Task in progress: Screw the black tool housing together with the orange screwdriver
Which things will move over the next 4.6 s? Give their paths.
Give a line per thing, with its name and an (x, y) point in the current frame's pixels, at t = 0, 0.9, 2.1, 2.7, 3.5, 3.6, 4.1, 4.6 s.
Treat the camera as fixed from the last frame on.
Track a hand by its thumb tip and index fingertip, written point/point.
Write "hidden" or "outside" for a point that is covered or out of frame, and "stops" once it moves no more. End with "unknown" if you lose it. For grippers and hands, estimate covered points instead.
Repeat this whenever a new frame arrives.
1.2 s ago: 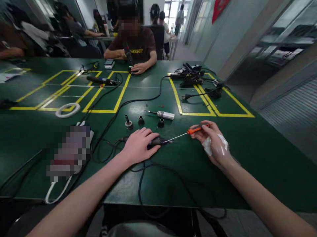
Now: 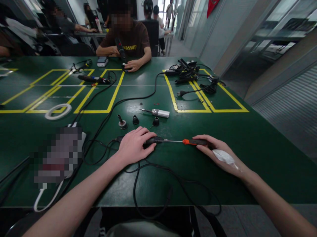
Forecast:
orange and black screwdriver: (186, 142) (183, 135) (185, 138) (196, 115) (191, 111) (190, 111) (182, 132) (182, 137)
black and silver tool housing: (147, 142) (145, 140) (145, 141) (145, 139) (139, 141) (139, 141) (144, 139) (144, 140)
left hand: (154, 143)/(155, 138) (152, 142)/(152, 136) (152, 142)/(153, 136) (154, 141)/(156, 131) (151, 141)/(153, 131) (151, 141)/(154, 131) (151, 140)/(153, 134) (151, 142)/(153, 136)
right hand: (195, 145)/(191, 141) (188, 131)/(184, 133) (189, 139)/(189, 135) (208, 89)/(210, 94) (204, 84)/(202, 89) (204, 89)/(203, 88) (185, 130)/(183, 132) (186, 138)/(184, 137)

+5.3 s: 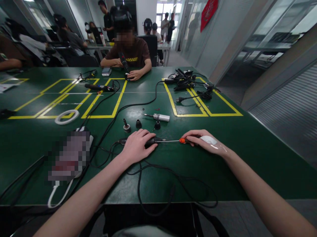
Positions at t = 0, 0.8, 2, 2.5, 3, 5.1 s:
orange and black screwdriver: (182, 141) (182, 140) (181, 141) (181, 141) (206, 101) (91, 137)
black and silver tool housing: (148, 142) (148, 142) (148, 141) (149, 140) (162, 127) (152, 153)
left hand: (155, 144)/(155, 137) (156, 144)/(157, 138) (155, 142)/(156, 138) (151, 145)/(151, 140) (172, 134)/(169, 125) (150, 144)/(142, 158)
right hand: (184, 137)/(181, 140) (183, 140)/(181, 140) (189, 141)/(186, 138) (189, 143)/(186, 142) (215, 88)/(210, 83) (93, 143)/(90, 137)

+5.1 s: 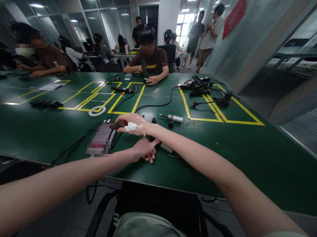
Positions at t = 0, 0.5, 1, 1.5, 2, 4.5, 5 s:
orange and black screwdriver: (117, 126) (126, 131) (137, 137) (133, 133) (139, 135) (147, 142) (144, 136)
black and silver tool housing: (164, 147) (167, 145) (167, 145) (169, 147) (180, 148) stops
black power cord: (214, 188) (214, 188) (214, 188) (214, 188) (214, 188) (229, 113) (195, 119)
left hand: (163, 139)/(155, 150) (129, 131)/(140, 119) (137, 136)/(140, 134) (133, 135)/(133, 136) (140, 135)/(142, 137) (150, 143)/(151, 141) (143, 138)/(149, 138)
right hand: (118, 131)/(116, 126) (125, 130)/(128, 123) (147, 128)/(146, 125) (172, 155)/(169, 147) (182, 157)/(178, 148) (228, 119)/(231, 121) (206, 134)/(201, 130)

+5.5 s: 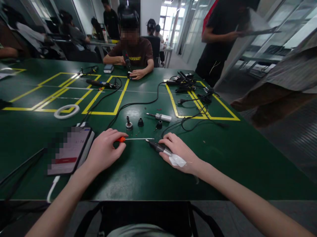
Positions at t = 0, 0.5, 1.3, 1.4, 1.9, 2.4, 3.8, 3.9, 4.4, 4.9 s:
orange and black screwdriver: (122, 139) (122, 150) (121, 150) (122, 150) (124, 149) (124, 149) stops
left hand: (122, 142)/(128, 140) (122, 149)/(128, 148) (119, 153)/(121, 152) (120, 152)/(122, 152) (122, 151)/(124, 152) (123, 151)/(127, 150) (128, 152)/(123, 148) (128, 148)/(123, 147) (128, 150)/(122, 147) (127, 141)/(124, 147)
right hand: (162, 153)/(158, 145) (169, 147)/(164, 144) (158, 156)/(154, 153) stops

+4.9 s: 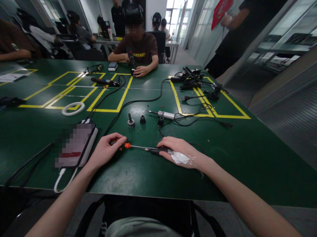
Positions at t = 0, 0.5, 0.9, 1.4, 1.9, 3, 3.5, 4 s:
left hand: (128, 138)/(126, 144) (128, 146)/(125, 145) (128, 144)/(125, 142) (128, 139)/(125, 143) (128, 142)/(123, 139) (126, 135)/(123, 143) (126, 139)/(120, 143) (126, 140)/(120, 140)

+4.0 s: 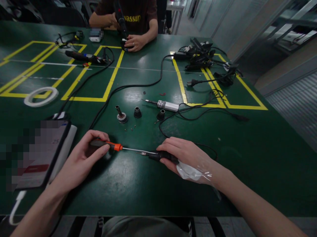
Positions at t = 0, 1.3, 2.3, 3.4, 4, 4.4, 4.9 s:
left hand: (113, 145)/(106, 142) (116, 143)/(112, 146) (113, 148)/(110, 145) (114, 144)/(113, 140) (117, 146)/(113, 143) (115, 144)/(109, 148) (115, 140)/(111, 145)

